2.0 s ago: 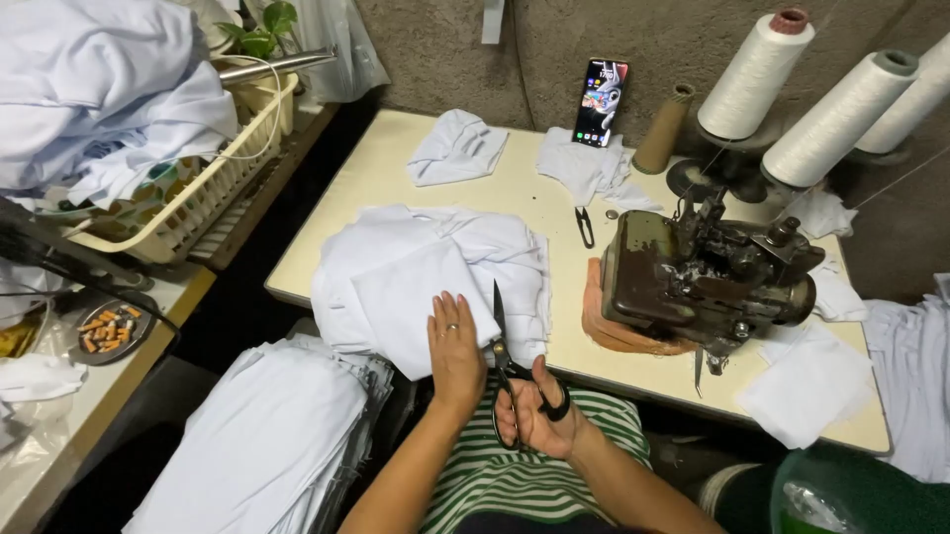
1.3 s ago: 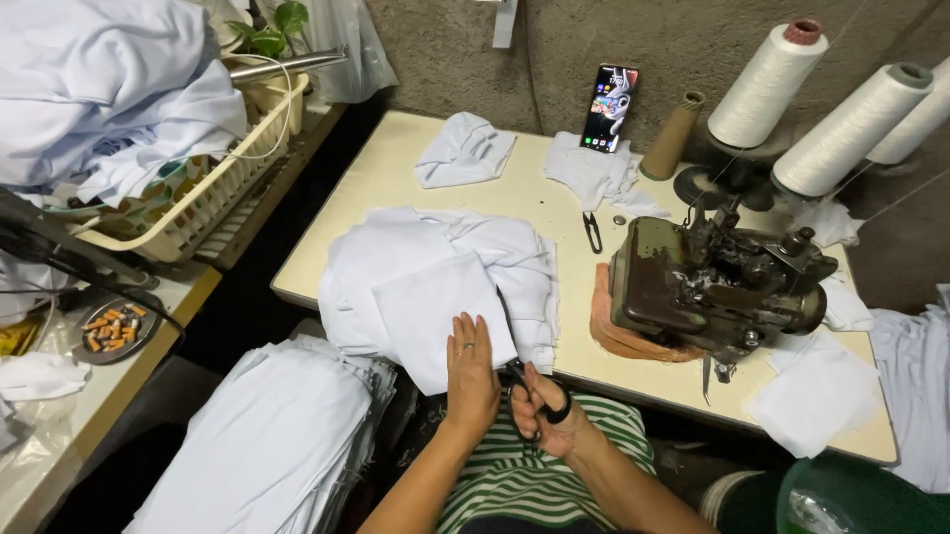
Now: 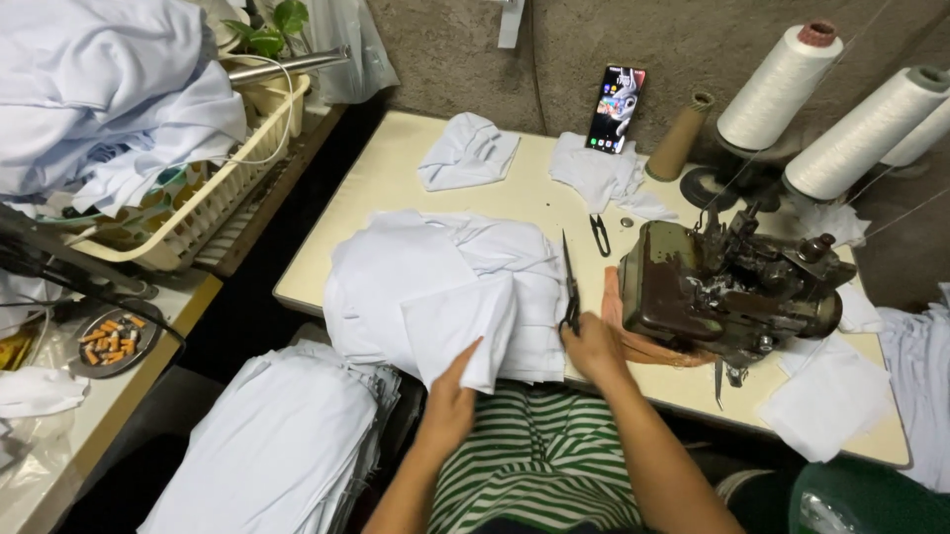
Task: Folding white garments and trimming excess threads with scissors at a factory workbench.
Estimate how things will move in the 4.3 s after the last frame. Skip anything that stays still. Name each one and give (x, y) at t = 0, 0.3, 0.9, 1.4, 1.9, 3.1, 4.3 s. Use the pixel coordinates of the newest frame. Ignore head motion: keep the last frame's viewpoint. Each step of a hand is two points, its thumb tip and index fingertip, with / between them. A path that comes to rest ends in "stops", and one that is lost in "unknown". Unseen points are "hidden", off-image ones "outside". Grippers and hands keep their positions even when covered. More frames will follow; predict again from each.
large black tailor scissors: (572, 289) (599, 290) stops
white fabric piece: (460, 329) (463, 324) (436, 269) (447, 301) (446, 294) (479, 337) (463, 310)
left hand: (466, 385)/(479, 340) (453, 361)/(471, 331) (373, 273)/(397, 248) (493, 363)/(495, 324) (488, 325)/(488, 329) (424, 378)/(441, 362) (411, 323)/(402, 324)
right hand: (563, 326)/(574, 340) (549, 331)/(569, 264) (508, 226)/(503, 230) (530, 348)/(523, 329) (538, 353)/(538, 335) (538, 347)/(537, 347) (499, 275)/(512, 267)

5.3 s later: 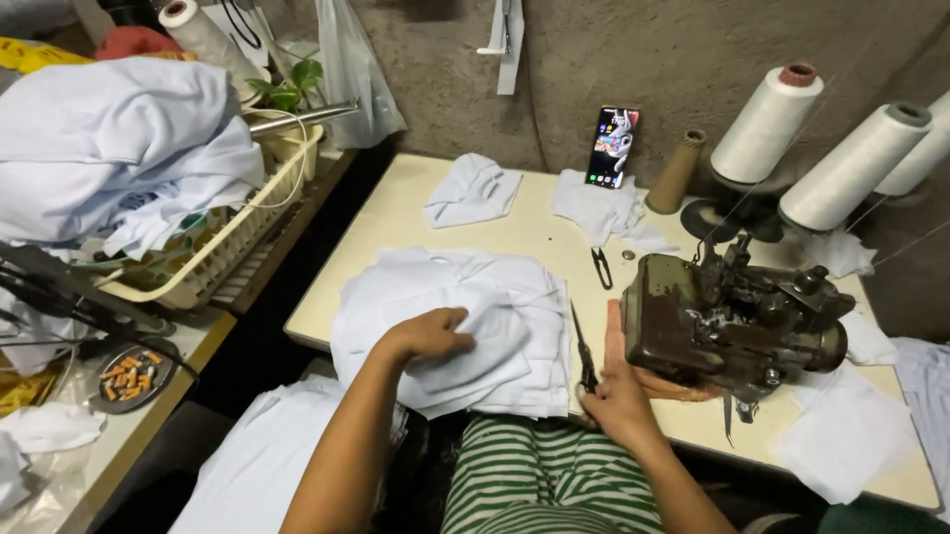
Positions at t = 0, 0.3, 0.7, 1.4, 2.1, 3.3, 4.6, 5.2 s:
large black tailor scissors: (586, 363) (580, 413) (551, 468) (527, 436) (540, 444) (598, 431) (560, 312) (560, 312)
white fabric piece: (468, 344) (432, 323) (420, 330) (447, 354) (474, 357) (553, 411) (753, 513) (815, 428)
left hand: (471, 342)/(451, 333) (424, 310)/(378, 259) (415, 330)/(381, 284) (458, 378)/(400, 304) (493, 408)/(425, 313) (557, 441)/(509, 349) outside/(726, 422) (778, 471)/(742, 424)
right hand: (580, 390)/(602, 370) (609, 437)/(586, 456) (634, 514)/outside (614, 467)/(555, 514) (599, 506)/(567, 521) (636, 481)/(568, 458) (784, 471)/(779, 455) (854, 397)/(877, 377)

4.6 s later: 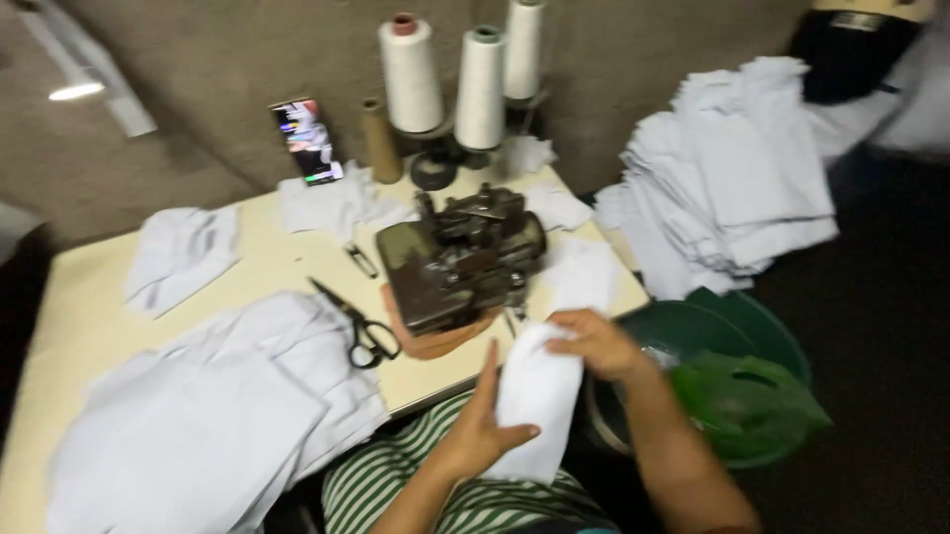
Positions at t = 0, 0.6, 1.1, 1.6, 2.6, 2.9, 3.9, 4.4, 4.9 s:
large black tailor scissors: (358, 322) (358, 322) (358, 322) (358, 322) (358, 322) (358, 322) (358, 322) (358, 322) (339, 319)
white fabric piece: (537, 398) (565, 295) (560, 304) stops
white fabric piece: (223, 423) (223, 423) (223, 423) (165, 471) (202, 488) (189, 472) (186, 477) (180, 473) (222, 451)
left hand: (538, 431)/(489, 342) (553, 345)/(520, 324) (184, 500)/(132, 509) (143, 462)/(107, 449) outside (149, 519)/outside (138, 519)/(146, 524) (174, 489)/(144, 480) (225, 455)/(202, 436)
right hand: (545, 348)/(539, 337) (578, 254)/(583, 232) (417, 387)/(415, 343) (204, 489)/(190, 449) (319, 437)/(288, 444) (241, 397)/(253, 398) (245, 398)/(263, 389) (238, 402)/(254, 391) (343, 363)/(347, 345)

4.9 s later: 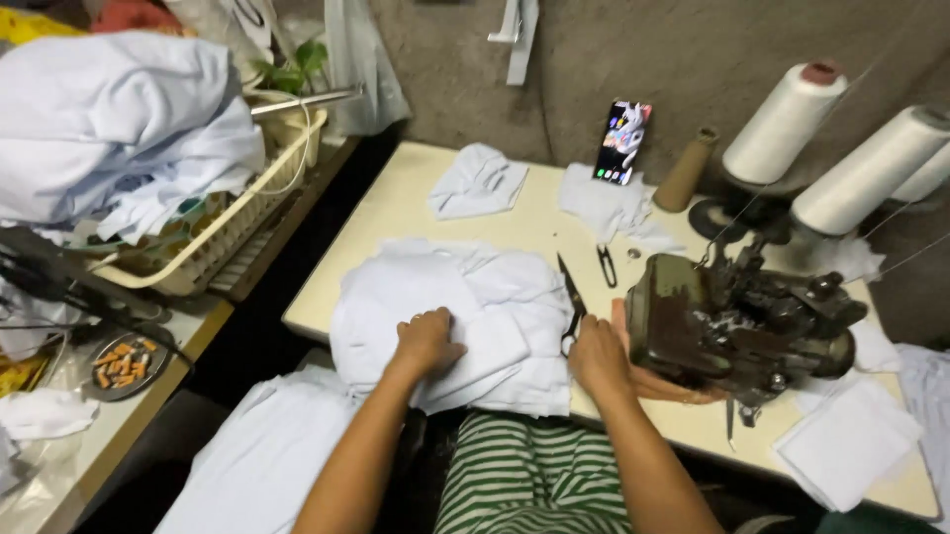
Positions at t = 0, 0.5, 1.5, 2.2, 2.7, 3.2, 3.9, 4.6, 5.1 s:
large black tailor scissors: (574, 304) (576, 412) (511, 482) (518, 486) (506, 480) (505, 483) (516, 493) (512, 501) (502, 491)
white fabric piece: (468, 350) (417, 333) (384, 374) (370, 375) (376, 380) (393, 394) (392, 383) stops
left hand: (459, 352)/(449, 327) (413, 329)/(376, 303) (373, 376)/(339, 319) (354, 374)/(328, 326) (362, 382)/(330, 331) (388, 413)/(332, 336) (387, 389)/(339, 341) (374, 386)/(353, 346) (378, 391)/(354, 346)
right hand: (576, 346)/(585, 333) (568, 428)/(573, 435) (603, 532)/outside (612, 527)/outside (595, 515)/outside (603, 517)/outside outside outside outside

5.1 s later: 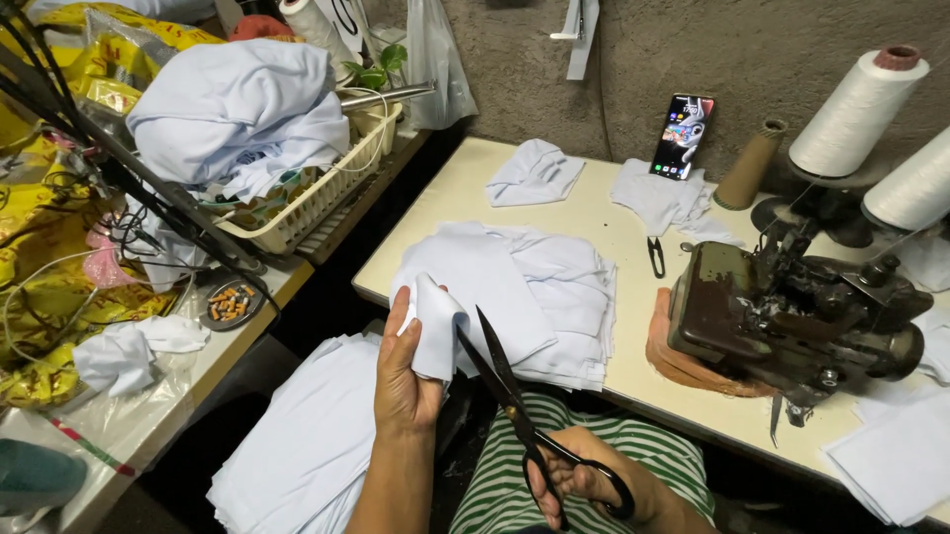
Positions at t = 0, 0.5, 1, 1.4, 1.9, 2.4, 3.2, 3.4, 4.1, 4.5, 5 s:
large black tailor scissors: (515, 415) (521, 416) (523, 422) (520, 418) (528, 426) (539, 423) (537, 423) (541, 433) (559, 447) (578, 423) (584, 399)
white fabric piece: (435, 326) (437, 324) (438, 327) (439, 327) (436, 327) (443, 326) (431, 323) (437, 322) (472, 327) (507, 337) (524, 339)
left hand: (417, 321)/(403, 292) (424, 323)/(402, 292) (422, 321)/(417, 293) (426, 325)/(415, 291) (428, 324)/(401, 288) (444, 344)/(393, 275) (460, 368)/(397, 277) (417, 338)/(390, 287) (418, 323)/(408, 289) (481, 355)/(456, 282) (505, 366)/(483, 281)
right hand: (575, 464)/(536, 491) (578, 495)/(537, 487) (582, 491)/(547, 497) (582, 485)/(547, 494) (594, 492)/(553, 501) (623, 472)/(560, 496) (593, 485)/(589, 505) (593, 499)/(580, 510) (600, 502)/(596, 516) (608, 501)/(574, 496) (622, 479)/(575, 486)

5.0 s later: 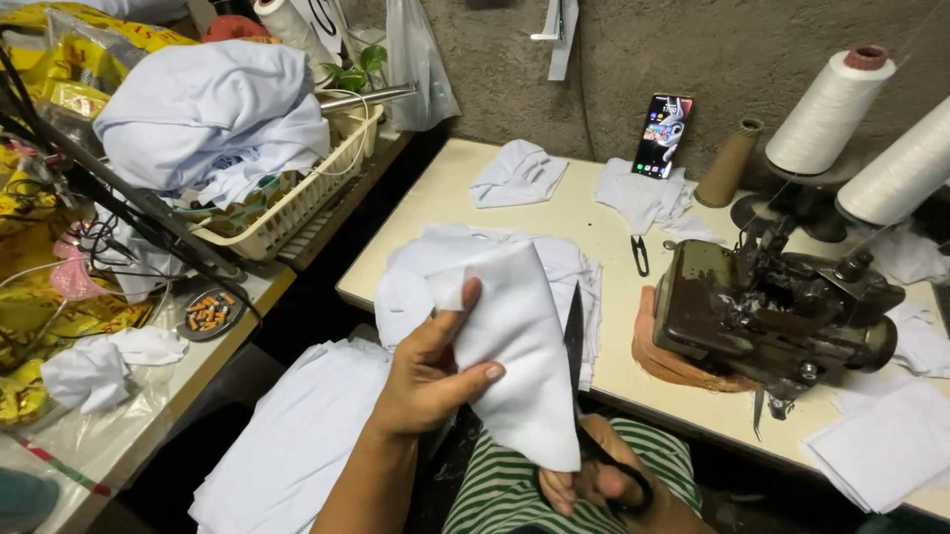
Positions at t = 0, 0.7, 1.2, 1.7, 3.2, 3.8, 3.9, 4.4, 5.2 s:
large black tailor scissors: (576, 403) (593, 388) (607, 285) (593, 287) stops
white fabric piece: (515, 349) (544, 372) (546, 353) (649, 421) (872, 442) stops
white fabric piece: (408, 289) (408, 289) (408, 289) (408, 289) (446, 298) (456, 264) (463, 306) (484, 332) (509, 339)
left hand: (496, 371)/(471, 285) (521, 400)/(506, 318) (529, 405)/(538, 354) (633, 435)/(635, 366) (499, 342)/(500, 337) (394, 306)/(402, 290) (415, 352)/(422, 341) (430, 357)/(437, 350) (506, 296)/(502, 285)
right hand: (615, 481)/(568, 488) (621, 466)/(569, 450) (586, 331)/(600, 348) (680, 328)/(630, 348) (554, 360)/(551, 322) (530, 250)/(504, 239) (571, 305)/(541, 290) (523, 303)/(541, 299) (524, 297)/(536, 291)

